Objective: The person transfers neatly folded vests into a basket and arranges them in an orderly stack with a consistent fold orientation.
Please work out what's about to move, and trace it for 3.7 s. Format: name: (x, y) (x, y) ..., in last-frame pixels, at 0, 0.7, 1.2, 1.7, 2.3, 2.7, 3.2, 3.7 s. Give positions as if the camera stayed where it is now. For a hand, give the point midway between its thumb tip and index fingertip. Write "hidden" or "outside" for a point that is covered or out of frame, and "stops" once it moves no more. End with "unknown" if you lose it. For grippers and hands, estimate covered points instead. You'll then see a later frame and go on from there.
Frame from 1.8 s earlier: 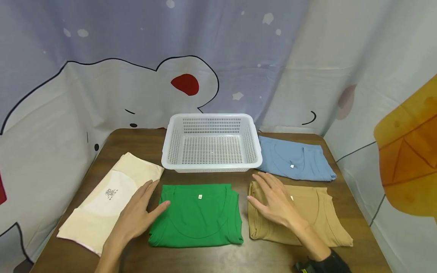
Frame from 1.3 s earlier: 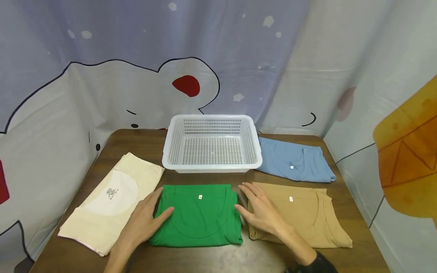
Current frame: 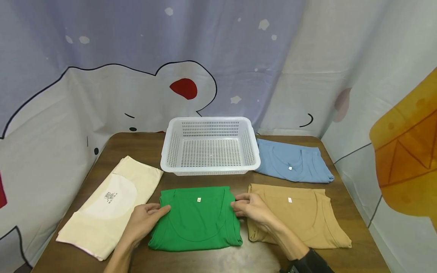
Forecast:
green folded vest: (196, 218) (197, 221) (197, 220) (200, 217) (205, 203) (208, 188) (212, 163) (215, 145)
left hand: (166, 204) (170, 209) (170, 208) (169, 204) (171, 191) (172, 179) (176, 155) (177, 138)
right hand: (231, 200) (222, 205) (222, 204) (228, 199) (236, 185) (240, 171) (243, 148) (245, 132)

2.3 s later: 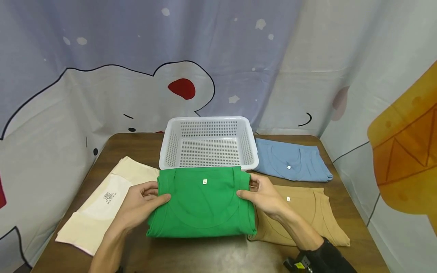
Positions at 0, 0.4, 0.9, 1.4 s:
green folded vest: (203, 202) (206, 188) (210, 162) (212, 145)
left hand: (169, 191) (170, 179) (174, 155) (175, 138)
right hand: (234, 185) (237, 171) (241, 148) (243, 131)

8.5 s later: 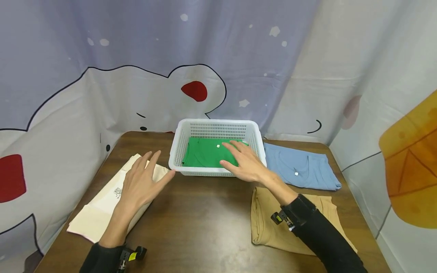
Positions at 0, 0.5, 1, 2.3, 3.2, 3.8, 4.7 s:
left hand: (165, 160) (141, 172) (112, 187) (87, 214) (82, 216) (98, 215) (93, 209)
right hand: (220, 152) (202, 155) (178, 155) (141, 171) (148, 169) (149, 171) (145, 168)

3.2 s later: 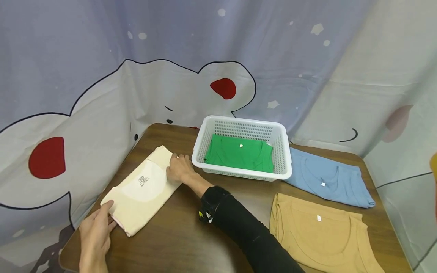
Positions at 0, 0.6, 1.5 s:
left hand: (110, 200) (123, 201) (120, 194)

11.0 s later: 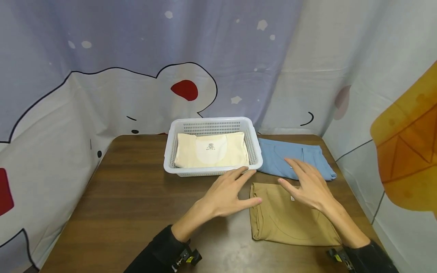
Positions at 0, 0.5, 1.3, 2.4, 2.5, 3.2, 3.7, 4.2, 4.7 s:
tan folded vest: (297, 215) (297, 215) (297, 215) (299, 215) (299, 215) (299, 215) (298, 214) (295, 211) (288, 202)
left hand: (255, 182) (263, 195) (255, 194) (260, 199) (262, 199) (261, 202) (260, 202) (255, 200) (247, 192)
right hand: (278, 168) (295, 178) (319, 188) (319, 205) (319, 204) (321, 201) (322, 201) (321, 195) (317, 187)

